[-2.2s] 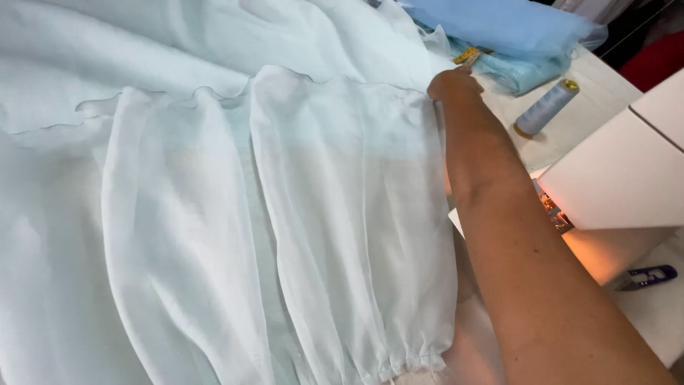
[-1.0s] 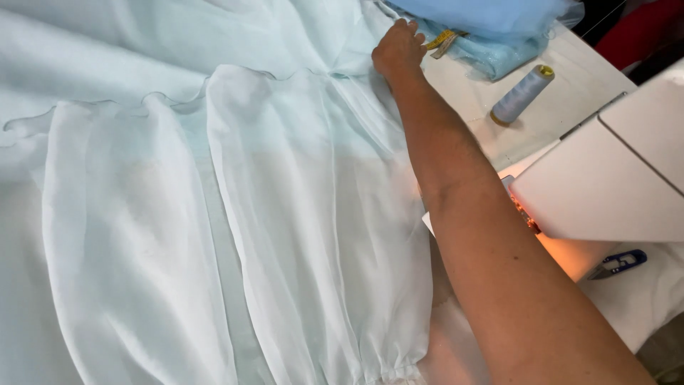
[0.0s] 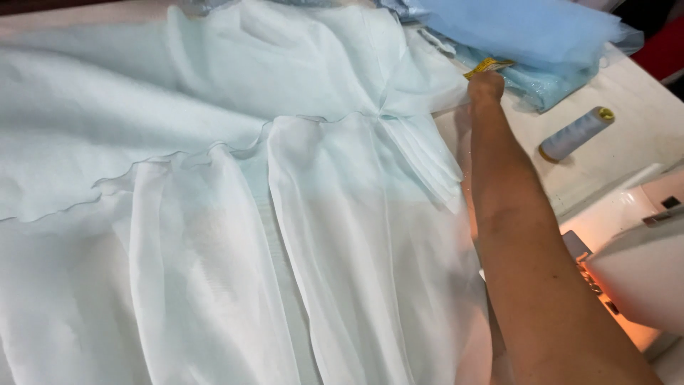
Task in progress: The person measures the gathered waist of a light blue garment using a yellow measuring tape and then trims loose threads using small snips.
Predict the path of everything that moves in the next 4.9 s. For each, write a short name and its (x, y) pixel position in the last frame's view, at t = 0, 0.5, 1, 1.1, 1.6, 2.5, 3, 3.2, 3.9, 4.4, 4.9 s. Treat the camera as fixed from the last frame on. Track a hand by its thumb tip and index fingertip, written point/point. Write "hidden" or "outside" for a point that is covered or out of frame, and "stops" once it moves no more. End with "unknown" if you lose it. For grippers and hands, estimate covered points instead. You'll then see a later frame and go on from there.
yellow measuring tape: (486, 67) (567, 177) hidden hidden outside outside outside outside outside outside outside

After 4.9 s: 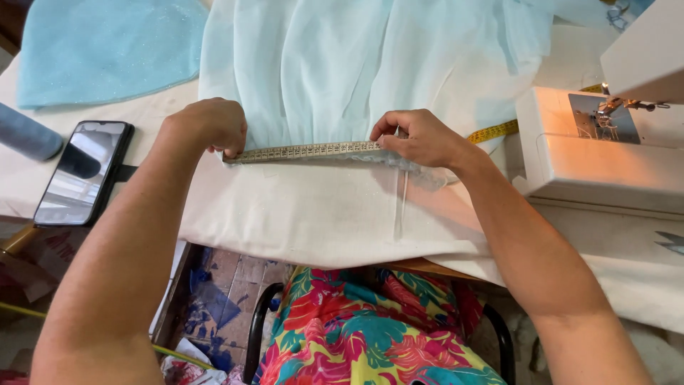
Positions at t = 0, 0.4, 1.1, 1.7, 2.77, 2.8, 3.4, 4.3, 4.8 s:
yellow measuring tape: (347, 148) (348, 152) (370, 154) (419, 148) (445, 151) (445, 151) (450, 149) (448, 143) (483, 152)
left hand: (227, 159)/(237, 143) (231, 154)/(233, 141) (275, 138)/(263, 137) (378, 180)/(374, 164) (384, 176)/(387, 170) (385, 176)/(387, 170) (390, 172)/(389, 168) (389, 172)/(390, 165) (379, 175)/(385, 138)
right hand: (384, 144)/(375, 143) (383, 153)/(381, 150) (382, 159)/(382, 156) (438, 147)/(428, 145) (461, 183)/(458, 177) (461, 183)/(458, 177) (461, 185)/(458, 179) (457, 174)/(455, 169) (538, 144)/(543, 133)

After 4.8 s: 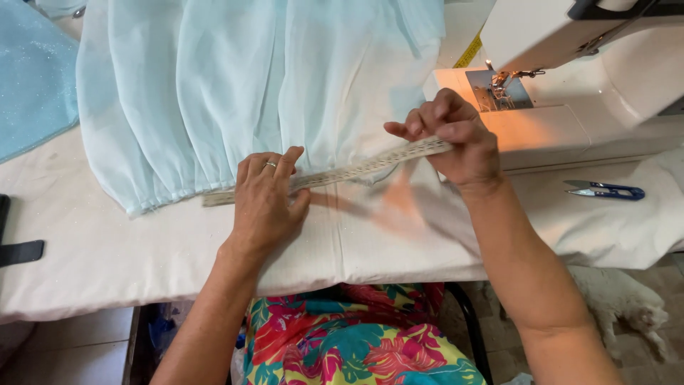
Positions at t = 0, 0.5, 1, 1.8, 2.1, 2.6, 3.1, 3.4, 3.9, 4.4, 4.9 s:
yellow measuring tape: (358, 169) (380, 206) (411, 222) (424, 191) stops
small blue thread snips: (606, 190) (606, 190) (606, 190) (519, 212) (484, 220) (342, 179) (353, 127) (381, 99) (414, 204) (430, 229) (263, 360)
light blue gathered garment: (256, 80) (256, 80) (256, 80) (256, 80) (256, 80) (247, 81) (257, 73) (270, 68) (235, 157) (273, 184) (257, 195)
left hand: (303, 188)/(299, 151) (316, 185)/(319, 185) (329, 188)/(311, 200) (165, 210)/(150, 184) (142, 213)/(125, 189) (126, 221)/(92, 197) (153, 199)/(116, 177) (188, 163)/(149, 140) (48, 329)/(45, 316) (233, 347)/(230, 342) (221, 342)/(229, 339)
right hand: (437, 131)/(438, 120) (371, 197)/(371, 185) (553, 203)/(553, 193) (514, 224)/(518, 204) (471, 225)/(469, 216) (335, 198)/(333, 177) (340, 136)/(338, 126) (361, 102)/(365, 91) (395, 212)/(388, 198) (406, 232)/(405, 222) (248, 345)/(240, 377)

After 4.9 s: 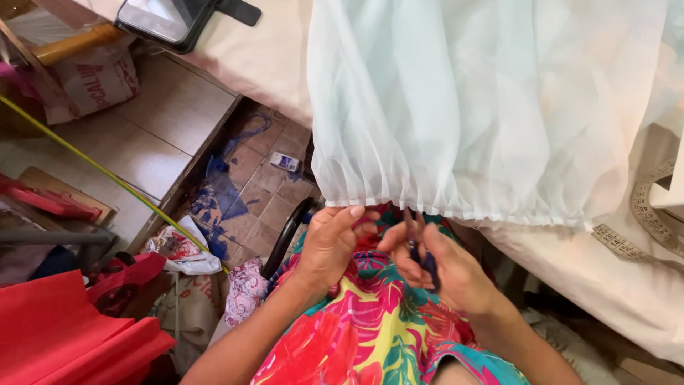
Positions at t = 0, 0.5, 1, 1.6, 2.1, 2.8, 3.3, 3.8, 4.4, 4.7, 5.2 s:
small blue thread snips: (420, 248) (380, 250) (383, 249) (385, 247) (387, 250) (390, 253) (417, 217) (404, 208) (408, 206) (418, 200) (412, 200)
left hand: (360, 209)/(365, 211) (357, 202)/(360, 211) (360, 205)/(362, 209) (360, 206)/(362, 217) (362, 208)/(365, 207) (361, 209)/(364, 205) (355, 201)/(357, 220) (366, 206)/(365, 210) (366, 205)/(363, 214) (364, 205)/(364, 218) (372, 203)/(368, 215)
right hand: (433, 227)/(384, 248) (379, 220)/(358, 247) (378, 221)/(362, 250) (378, 219)/(367, 248) (375, 220)/(371, 252) (372, 223)/(372, 253) (384, 225)/(397, 210) (371, 211)/(387, 204) (385, 204)/(396, 201) (383, 208)/(401, 201) (380, 205)/(398, 195)

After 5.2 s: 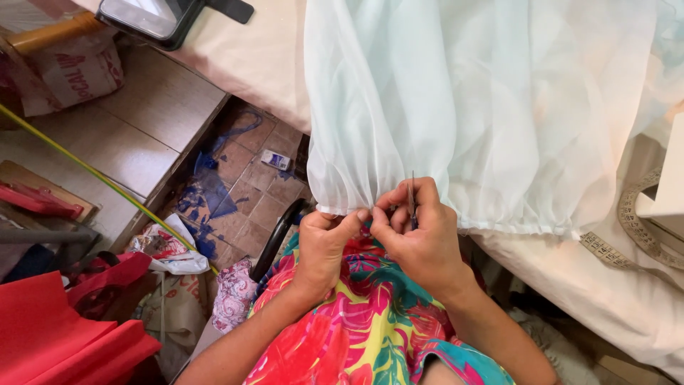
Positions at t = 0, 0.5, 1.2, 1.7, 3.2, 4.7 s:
small blue thread snips: (413, 209) (416, 242) (405, 253) (392, 250) (407, 276) (389, 209)
light blue gathered garment: (467, 107) (464, 104) (467, 105) (465, 105) (468, 102) (474, 94)
left hand: (369, 207)/(364, 220) (364, 206)/(363, 236) (370, 207)/(381, 218) (381, 214)/(381, 229) (351, 207)/(351, 211) (364, 158)/(376, 168)
right hand: (378, 210)/(396, 200) (415, 226)/(383, 232) (401, 229)/(377, 257) (389, 223)/(368, 256) (395, 251)/(386, 280) (389, 175)/(383, 242)

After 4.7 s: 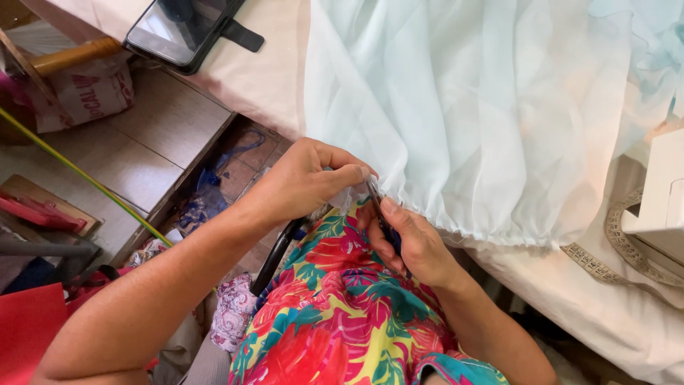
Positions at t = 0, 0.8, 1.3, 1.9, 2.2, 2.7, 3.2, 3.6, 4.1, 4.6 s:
small blue thread snips: (386, 219) (383, 244) (372, 227) (418, 186) (416, 186) (429, 239) (410, 235) stops
left hand: (363, 172)/(374, 181) (356, 180)/(367, 182) (345, 213)/(340, 219) (380, 185)/(377, 182) (375, 179)/(376, 184) (374, 178)/(377, 185) stops
right hand: (386, 188)/(381, 251) (389, 246)/(368, 257) (365, 220)/(372, 203) (393, 183)/(385, 188) (390, 183)/(383, 187) (434, 214)/(393, 216) (407, 200)/(384, 228) (406, 199)/(388, 225) stops

